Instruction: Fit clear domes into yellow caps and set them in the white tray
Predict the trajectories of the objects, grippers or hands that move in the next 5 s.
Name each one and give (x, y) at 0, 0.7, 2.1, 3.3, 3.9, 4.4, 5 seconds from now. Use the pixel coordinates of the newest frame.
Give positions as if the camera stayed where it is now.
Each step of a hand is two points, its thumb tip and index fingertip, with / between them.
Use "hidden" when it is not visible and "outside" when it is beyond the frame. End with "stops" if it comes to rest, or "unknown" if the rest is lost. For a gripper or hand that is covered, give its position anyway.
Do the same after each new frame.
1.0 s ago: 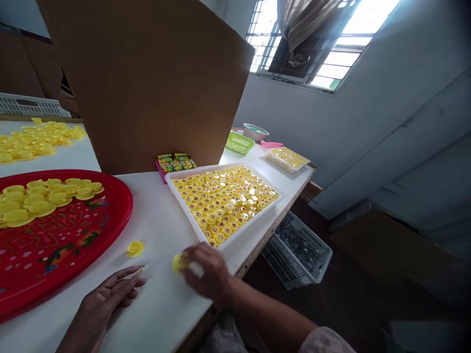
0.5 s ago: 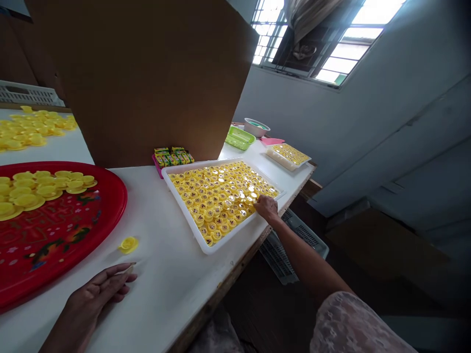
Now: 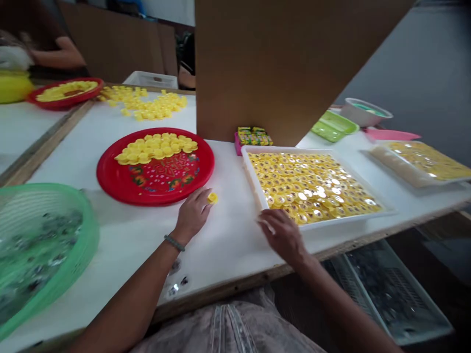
yellow cap: (213, 198) (208, 208) (204, 207) stops
left hand: (212, 203)/(214, 190) (207, 211)/(211, 209) (222, 219)/(221, 218) (218, 216)/(216, 219) (218, 219)/(218, 217) stops
right hand: (266, 221)/(261, 219) (199, 280)/(197, 283) (225, 213)/(227, 212) (223, 215)/(222, 209) (223, 213)/(221, 210) (224, 218)/(222, 218) (226, 217)/(224, 213)

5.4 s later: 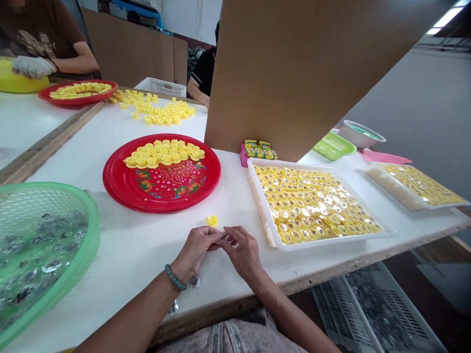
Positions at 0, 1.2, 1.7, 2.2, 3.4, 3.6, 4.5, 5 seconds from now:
clear dome: (229, 238) (212, 221) hidden hidden hidden hidden hidden hidden
bunch of yellow caps: hidden hidden hidden hidden hidden (144, 155) (154, 155) (152, 162)
left hand: (226, 233)/(225, 237) (215, 219)/(210, 220) (215, 223)/(210, 222) (215, 225)/(209, 222) (219, 223)/(215, 224) (219, 220)/(215, 222) (146, 169)/(142, 152) (147, 174)/(146, 156)
right hand: (221, 240)/(221, 229) (217, 225)/(205, 203) (217, 229)/(213, 210) (221, 233)/(215, 220) (316, 215)/(314, 209) (288, 217)/(284, 207) (168, 168)/(168, 156) (158, 175)/(162, 157)

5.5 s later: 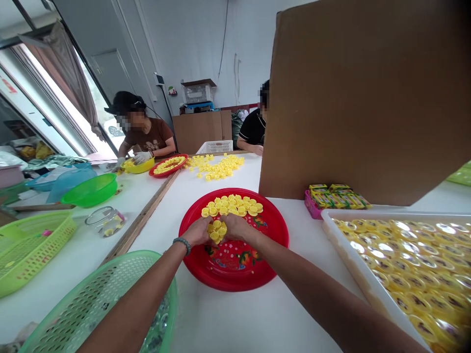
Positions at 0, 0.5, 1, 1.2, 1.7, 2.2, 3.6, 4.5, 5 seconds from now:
bunch of yellow caps: (217, 230) (234, 241) (303, 296) (301, 317) (285, 304) stops
left hand: (216, 246)/(214, 224) (233, 260)/(229, 236) (307, 334)/(295, 291) outside/(295, 313) outside outside outside outside outside
right hand: (221, 243)/(220, 223) (238, 254)/(236, 230) (314, 320)/(304, 282) (314, 341)/(302, 302) outside outside outside unknown

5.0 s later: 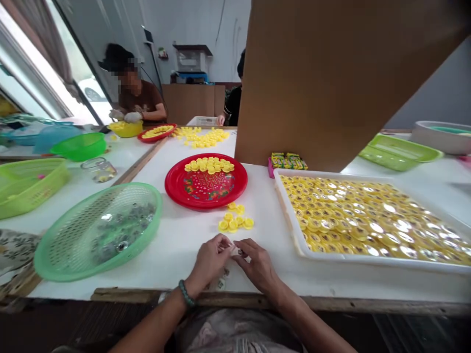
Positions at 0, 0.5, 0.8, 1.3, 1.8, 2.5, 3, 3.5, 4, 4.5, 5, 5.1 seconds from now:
yellow cap: (224, 226) (219, 233) (225, 239) (228, 240) (229, 241) (231, 242) (291, 233) (312, 230) hidden hidden hidden hidden
clear dome: (237, 251) (243, 241) (236, 241) (230, 240) (230, 239) (232, 242) (289, 233) hidden hidden hidden hidden hidden
small thin applicator stick: (233, 254) hidden hidden hidden hidden hidden (228, 239) (231, 238) (231, 242) (231, 247) (235, 251) (239, 250)
left hand: (231, 245)/(230, 243) (221, 236)/(223, 231) (226, 243)/(228, 239) (229, 244)/(232, 243) (228, 240)/(231, 237) (234, 238)/(228, 238) (226, 235)/(225, 238) (231, 235)/(226, 237) (225, 230)/(226, 227) (231, 246)/(230, 247) (237, 249)/(237, 250) (239, 250)/(242, 249)
right hand: (236, 255)/(233, 244) (239, 248)/(239, 238) (234, 249)/(233, 236) (231, 245)/(226, 243) (234, 250)/(227, 244) (233, 249)/(231, 248) (293, 243)/(290, 231) (309, 231)/(308, 229) (230, 274)/(231, 282) (258, 260)/(252, 254) (264, 278)/(261, 277) (258, 266)/(254, 264)

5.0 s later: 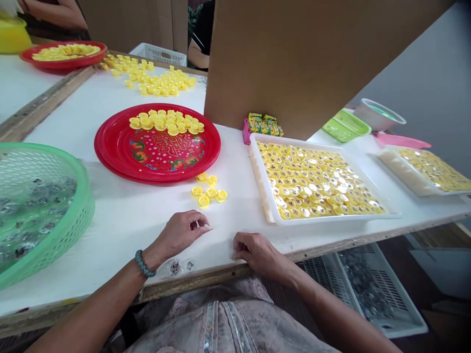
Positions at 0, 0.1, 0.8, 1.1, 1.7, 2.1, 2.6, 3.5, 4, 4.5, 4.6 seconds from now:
yellow cap: (204, 201) (204, 201) (204, 201) (204, 201) (204, 201) (203, 200) (195, 216) (212, 226) stops
clear dome: (231, 236) (230, 238) (207, 211) (214, 209) (217, 214) (220, 215) (217, 220) (224, 226) (213, 224) (213, 224) (222, 222)
small thin applicator stick: (208, 229) (213, 229) (205, 217) (206, 215) (210, 210) (207, 217) (203, 225) hidden hidden (204, 217) (204, 217)
left hand: (210, 228)/(210, 228) (213, 230)/(216, 227) (210, 220)/(210, 209) (205, 210)/(204, 207) (212, 210)/(213, 207) (195, 196)/(205, 193) (199, 222)/(193, 215) (210, 229)/(216, 225) (210, 226)/(210, 225) (215, 222)/(212, 219) (217, 223)/(212, 219)
right hand: (239, 251)/(236, 250) (233, 241)/(229, 240) (212, 216)/(208, 215) (208, 215)/(206, 206) (213, 219)/(211, 208) (216, 220)/(215, 209) (213, 228)/(213, 217) (223, 232)/(218, 222) (215, 228)/(211, 229) stops

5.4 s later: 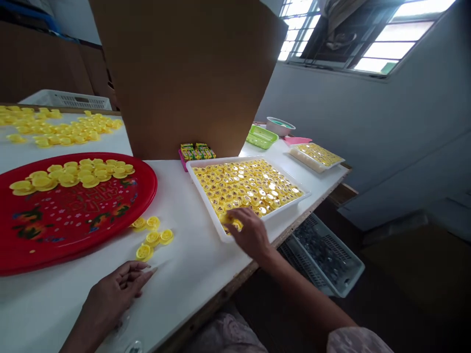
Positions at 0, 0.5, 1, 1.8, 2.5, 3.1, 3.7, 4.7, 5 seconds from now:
yellow cap: (144, 252) (148, 244) (144, 244) (131, 277) (131, 277) (128, 272) (132, 270) (243, 210) hidden
clear dome: hidden hidden hidden (159, 281) (123, 257) (132, 268) (135, 267) (243, 208) hidden
small thin applicator stick: (152, 270) hidden hidden (142, 275) hidden hidden hidden (136, 261) (134, 262)
left hand: (154, 268)/(146, 267) (145, 255)/(142, 245) (141, 250)/(143, 236) (138, 276)/(144, 273) (109, 260)/(119, 258) (125, 268)/(133, 265) (134, 268)/(132, 267) (138, 262)/(136, 260) (138, 261)/(137, 259)
right hand: (225, 225)/(223, 218) (230, 218)/(229, 213) (134, 325)/(124, 325) (156, 283)/(159, 285) (122, 265)/(115, 253) (139, 272)/(133, 273) (139, 273)/(136, 276) (238, 212)/(237, 207) (178, 234)/(176, 223)

